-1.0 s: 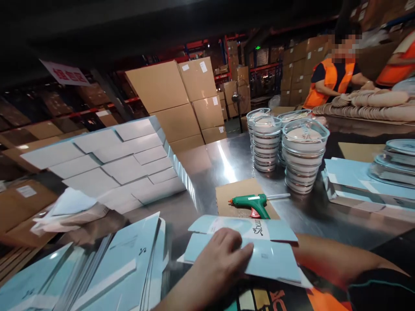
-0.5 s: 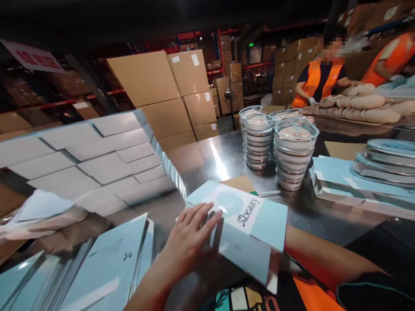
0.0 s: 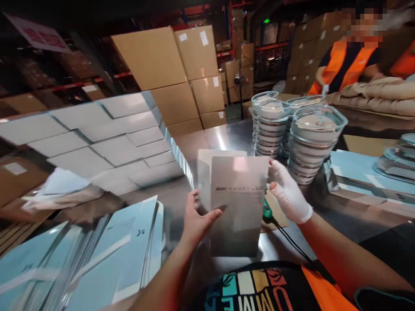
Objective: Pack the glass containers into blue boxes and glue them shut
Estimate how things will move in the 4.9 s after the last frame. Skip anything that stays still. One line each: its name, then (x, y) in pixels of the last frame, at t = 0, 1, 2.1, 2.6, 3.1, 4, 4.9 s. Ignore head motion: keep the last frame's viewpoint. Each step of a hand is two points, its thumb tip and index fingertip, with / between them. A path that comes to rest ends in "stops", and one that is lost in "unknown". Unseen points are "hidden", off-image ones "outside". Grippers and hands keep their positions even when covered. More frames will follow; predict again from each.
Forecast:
light blue carton box: (235, 203) (212, 213) (213, 214) (214, 208) (223, 218) (219, 213) (225, 173)
green hot glue gun: (267, 210) (253, 190) (248, 204) (271, 171) (259, 206) stops
left hand: (219, 208)/(200, 191) (190, 205)/(188, 195) (211, 207)/(201, 195) (206, 205)/(197, 194) (197, 203)/(199, 191) (211, 215)/(210, 204) (208, 206)/(194, 188)
right hand: (272, 183)/(259, 163) (259, 202)/(261, 202) (235, 217)/(239, 216) (256, 182)/(258, 184) (254, 179)/(252, 177) (238, 208)/(225, 200) unknown

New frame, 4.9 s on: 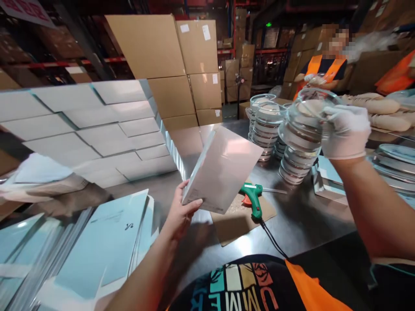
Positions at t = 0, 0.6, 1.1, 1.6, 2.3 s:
light blue carton box: (222, 169) (263, 152) (221, 181) (216, 201) (238, 211)
glass container with lid: hidden hidden (283, 170) (259, 194) (230, 214)
left hand: (204, 200)/(189, 182) (248, 178)/(252, 174) (212, 209)/(195, 192) (208, 220)/(191, 201) (220, 236)/(214, 212)

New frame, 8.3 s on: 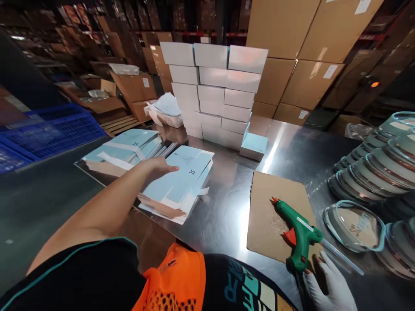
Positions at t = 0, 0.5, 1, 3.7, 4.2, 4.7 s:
light blue carton box: (180, 175) (242, 186) (297, 230) (272, 207) (288, 226) (285, 223)
green hot glue gun: (298, 232) (298, 232) hidden (342, 222) (329, 271) (329, 271)
left hand: (179, 168)/(169, 160) (229, 169)/(227, 168) (287, 226)/(260, 165) (274, 188)/(268, 175) (287, 212)/(281, 195) (278, 213)/(284, 206)
right hand: (306, 269)/(312, 259) (305, 242)/(296, 217) (358, 255)/(316, 205) (329, 217)/(314, 220) (336, 213)/(321, 193) (311, 239)/(315, 226)

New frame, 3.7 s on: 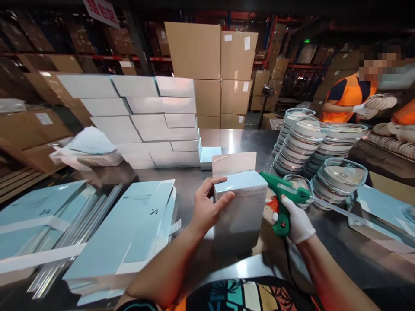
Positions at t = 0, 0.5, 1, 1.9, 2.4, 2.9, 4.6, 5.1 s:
light blue carton box: (239, 207) (250, 219) (245, 218) (233, 187) (256, 217) (244, 216) (246, 219) (235, 214)
green hot glue gun: (284, 194) (285, 237) (285, 237) (285, 237) (285, 237) (285, 237) (266, 219) (278, 210)
glass container with lid: (297, 187) (297, 187) (297, 187) (301, 181) (259, 203) hidden hidden hidden
left hand: (234, 191)/(227, 181) (249, 207)/(242, 194) (243, 211)/(245, 203) (222, 214)/(208, 188) (242, 246)/(230, 219) (237, 224)/(235, 216) (243, 224)/(230, 208) (229, 213)/(217, 202)
right hand: (277, 193)/(271, 200) (277, 191)/(266, 179) (271, 218)/(268, 207) (316, 183)/(312, 182) (301, 216)/(292, 187) (262, 209)/(258, 201) (260, 234)/(265, 237) (277, 204)/(272, 215)

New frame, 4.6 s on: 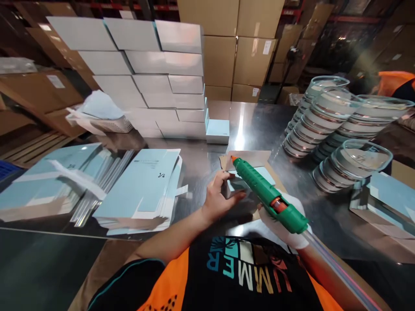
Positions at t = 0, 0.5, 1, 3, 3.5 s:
light blue carton box: (248, 192) (238, 186) (241, 191) (220, 121) (220, 121)
light blue carton box: hidden hidden (142, 181) (144, 177) (213, 173)
green hot glue gun: (267, 193) (281, 187) (278, 187) stops
left hand: (244, 193)/(233, 178) (232, 182)/(221, 172) (233, 189)/(225, 177) (138, 168)/(114, 167) (199, 177)/(202, 167)
right hand: (259, 203)/(264, 207) (282, 180)/(274, 190) (254, 177)/(252, 167) (231, 125)/(233, 124) (249, 171)/(238, 147)

